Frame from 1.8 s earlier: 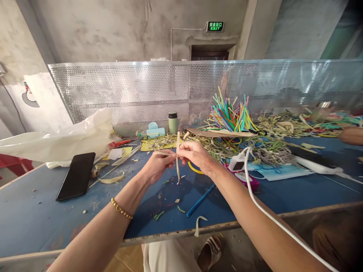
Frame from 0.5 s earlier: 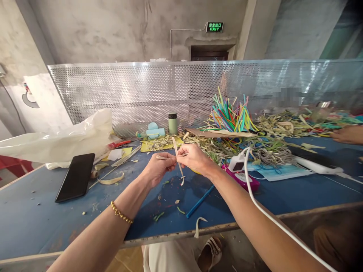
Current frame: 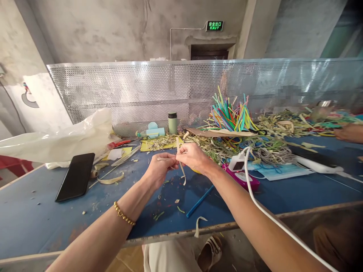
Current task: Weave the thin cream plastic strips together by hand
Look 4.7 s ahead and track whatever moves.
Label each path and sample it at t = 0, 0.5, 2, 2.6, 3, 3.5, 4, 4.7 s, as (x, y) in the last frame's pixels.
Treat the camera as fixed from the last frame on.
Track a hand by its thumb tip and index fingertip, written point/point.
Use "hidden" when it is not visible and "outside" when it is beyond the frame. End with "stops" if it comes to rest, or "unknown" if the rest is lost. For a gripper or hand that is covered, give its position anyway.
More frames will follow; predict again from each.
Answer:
thin cream plastic strips: (179, 156) (177, 155) (171, 149) (170, 150) (167, 151) (164, 150) (165, 153) (171, 148)
left hand: (179, 162)/(178, 162) (180, 156)/(179, 159) (174, 148)/(176, 147) (171, 149)/(171, 151) (170, 148)/(167, 150) (171, 152)/(167, 152) (166, 151)/(165, 151) (169, 148)/(165, 151)
right hand: (179, 158)/(181, 161) (177, 151)/(179, 156) (176, 147)/(173, 150) (176, 151)/(170, 154) (173, 154)/(168, 156) (166, 159)/(167, 164) (170, 154)/(162, 154) (169, 150)/(172, 150)

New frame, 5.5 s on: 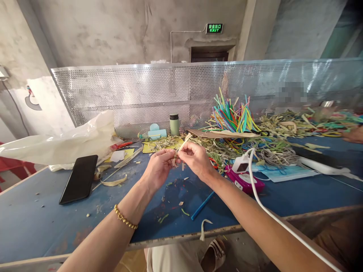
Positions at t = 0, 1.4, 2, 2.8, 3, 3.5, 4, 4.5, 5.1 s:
right hand: (180, 154)/(182, 156) (180, 151)/(181, 149) (179, 150)/(179, 150) (176, 156)/(180, 165) (178, 155)/(180, 163) (178, 157)/(180, 160) (175, 156)/(178, 161) (174, 155)/(174, 155) (177, 157)/(173, 160)

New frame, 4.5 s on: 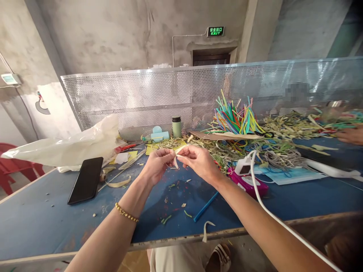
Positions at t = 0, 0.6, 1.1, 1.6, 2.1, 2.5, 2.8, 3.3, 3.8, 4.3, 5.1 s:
left hand: (180, 153)/(175, 157) (179, 156)/(176, 156) (184, 157)/(180, 156) (184, 157)/(181, 152) (184, 160)/(182, 151) (183, 158)/(181, 151) (183, 160)/(181, 151) (176, 156)/(175, 146) (179, 158)/(179, 148) (182, 157)/(178, 156) (184, 159)/(180, 158)
right hand: (177, 158)/(177, 157) (180, 159)/(176, 162) (182, 155)/(182, 156) (180, 157)/(182, 158) (180, 157)/(181, 160) (179, 158)/(182, 161) (179, 156)/(182, 159) (183, 156)/(181, 151) (182, 152)/(182, 153) (179, 155)/(178, 158) (180, 157)/(182, 160)

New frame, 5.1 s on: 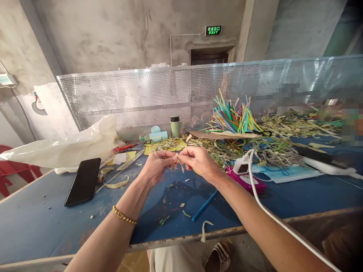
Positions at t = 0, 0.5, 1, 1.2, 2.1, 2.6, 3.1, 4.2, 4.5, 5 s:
thin cream plastic strips: (178, 158) (180, 162) (181, 168) (182, 169) (188, 176) (180, 159) (180, 159) (180, 158) (180, 157) (177, 155)
left hand: (182, 159)/(178, 158) (182, 162)/(180, 162) (182, 166)/(179, 166) (185, 167)/(181, 168) (191, 174)/(186, 175) (183, 159)/(180, 160) stops
right hand: (178, 157)/(180, 160) (178, 157)/(180, 159) (179, 159)/(178, 163) (178, 159)/(178, 161) (175, 158)/(175, 160) (182, 144)/(184, 153) (178, 150)/(185, 157) (181, 151)/(183, 157) (180, 152)/(182, 156) (178, 154)/(180, 158)

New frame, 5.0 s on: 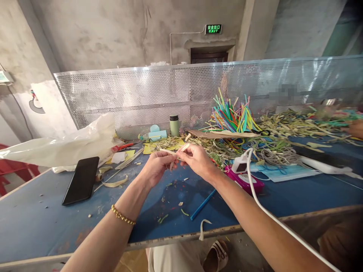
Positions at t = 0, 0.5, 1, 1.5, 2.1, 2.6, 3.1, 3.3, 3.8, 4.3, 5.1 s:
left hand: (180, 157)/(180, 160) (178, 152)/(176, 157) (173, 148)/(171, 153) (172, 150)/(169, 153) (178, 152)/(176, 158) (175, 152)/(173, 156) (171, 155)/(171, 156) (172, 157)/(171, 157) (176, 151)/(172, 158) (177, 150)/(173, 153) (180, 154)/(176, 158)
right hand: (176, 152)/(178, 157) (176, 150)/(179, 155) (171, 157)/(175, 164) (175, 164)/(177, 169) (177, 152)/(178, 156) (175, 156)/(174, 157) (174, 156)/(176, 160) (174, 155)/(175, 160) (173, 155)/(175, 156) (173, 155)/(177, 158) (175, 154)/(178, 158)

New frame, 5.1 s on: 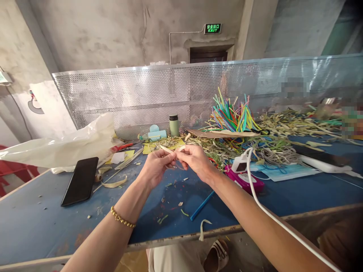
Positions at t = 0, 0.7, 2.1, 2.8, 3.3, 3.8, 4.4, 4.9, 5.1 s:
right hand: (175, 153)/(178, 158) (175, 148)/(174, 151) (174, 153)/(178, 161) (172, 154)/(182, 164) (173, 154)/(181, 162) (175, 149)/(178, 152) stops

